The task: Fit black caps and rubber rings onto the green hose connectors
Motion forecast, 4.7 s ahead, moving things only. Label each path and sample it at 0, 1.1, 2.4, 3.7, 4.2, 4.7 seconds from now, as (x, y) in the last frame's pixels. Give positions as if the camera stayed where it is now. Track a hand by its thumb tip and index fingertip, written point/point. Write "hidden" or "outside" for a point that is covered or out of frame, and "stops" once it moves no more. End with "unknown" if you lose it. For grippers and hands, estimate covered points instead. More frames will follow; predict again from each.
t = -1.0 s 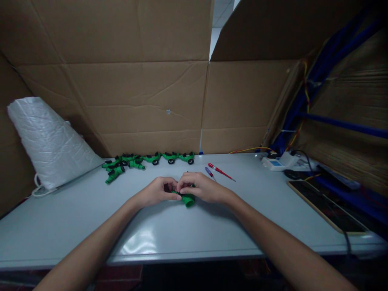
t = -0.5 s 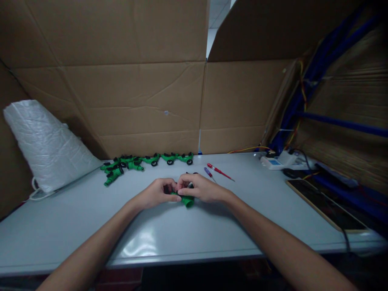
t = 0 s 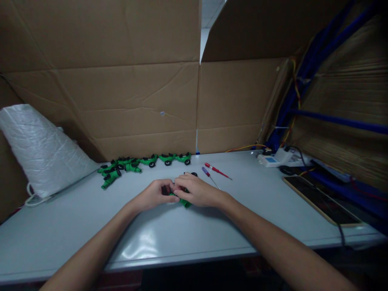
purple-handled screwdriver: (207, 174) (202, 167) (191, 164) (176, 174) stops
left hand: (179, 200)/(175, 195) (179, 193)/(178, 192) (182, 197)/(179, 196) (182, 203)/(183, 200) stops
right hand: (176, 192)/(181, 195) (199, 165)/(202, 163) (189, 161)/(190, 158) (179, 170)/(174, 174) stops

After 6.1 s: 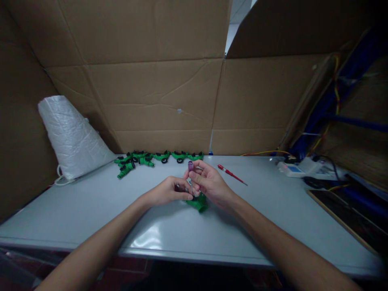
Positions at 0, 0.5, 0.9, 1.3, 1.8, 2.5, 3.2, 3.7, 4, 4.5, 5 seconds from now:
right hand: (191, 173)/(191, 171) (193, 170)/(191, 171) (194, 168)/(192, 170) (194, 167)/(191, 170) (193, 168)/(191, 173) (192, 167)/(192, 168) (194, 166)/(188, 173) (192, 167)/(188, 171) (194, 166)/(190, 171) (194, 165)/(189, 168) (189, 171)/(191, 169)

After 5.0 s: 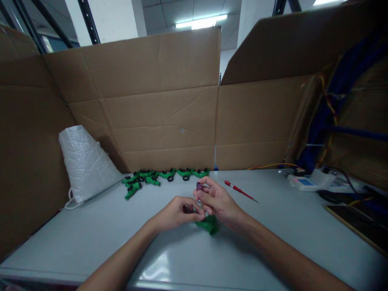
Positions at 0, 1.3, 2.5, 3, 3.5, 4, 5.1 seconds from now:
right hand: (198, 191)/(199, 189) (201, 184)/(194, 191) (199, 192)/(196, 190) (197, 194)/(198, 192) (199, 190)/(196, 193) stops

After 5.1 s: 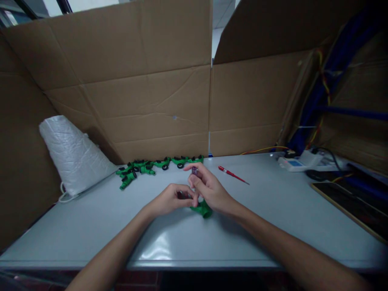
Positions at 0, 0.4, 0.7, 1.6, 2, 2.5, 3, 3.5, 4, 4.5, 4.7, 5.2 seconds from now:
right hand: (190, 176)/(187, 174) (189, 179)/(189, 180) (188, 178)/(192, 179) (190, 174)/(188, 173) (194, 169)/(185, 173) (189, 174)/(189, 180) (188, 176)/(192, 180) (190, 175)/(188, 181) (186, 181)/(192, 184) (187, 178)/(191, 187) (185, 180)/(193, 187) (191, 175)/(185, 177)

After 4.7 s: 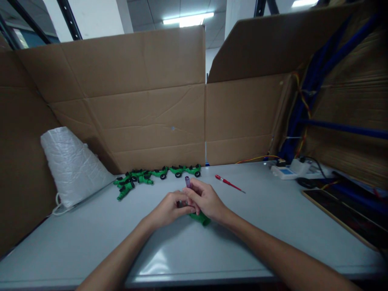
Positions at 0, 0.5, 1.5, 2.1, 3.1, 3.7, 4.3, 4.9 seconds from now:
right hand: (184, 189)/(192, 196) (190, 184)/(184, 186) (186, 185)/(192, 186) (192, 180)/(188, 180) (191, 182)/(187, 179) (187, 185)/(188, 187) (185, 187)/(191, 187) (190, 181)/(184, 182)

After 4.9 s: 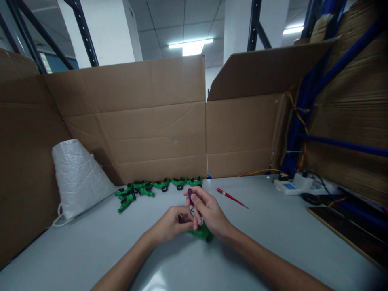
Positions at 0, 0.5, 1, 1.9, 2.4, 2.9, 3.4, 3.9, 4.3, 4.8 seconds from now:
right hand: (193, 195)/(186, 196) (187, 202)/(189, 202) (193, 197)/(192, 197) (189, 200)/(193, 201) (189, 199)/(193, 203) (193, 196)/(189, 200) (189, 200)/(194, 203) (193, 195)/(189, 200) (189, 200)/(194, 202) (190, 198)/(190, 204)

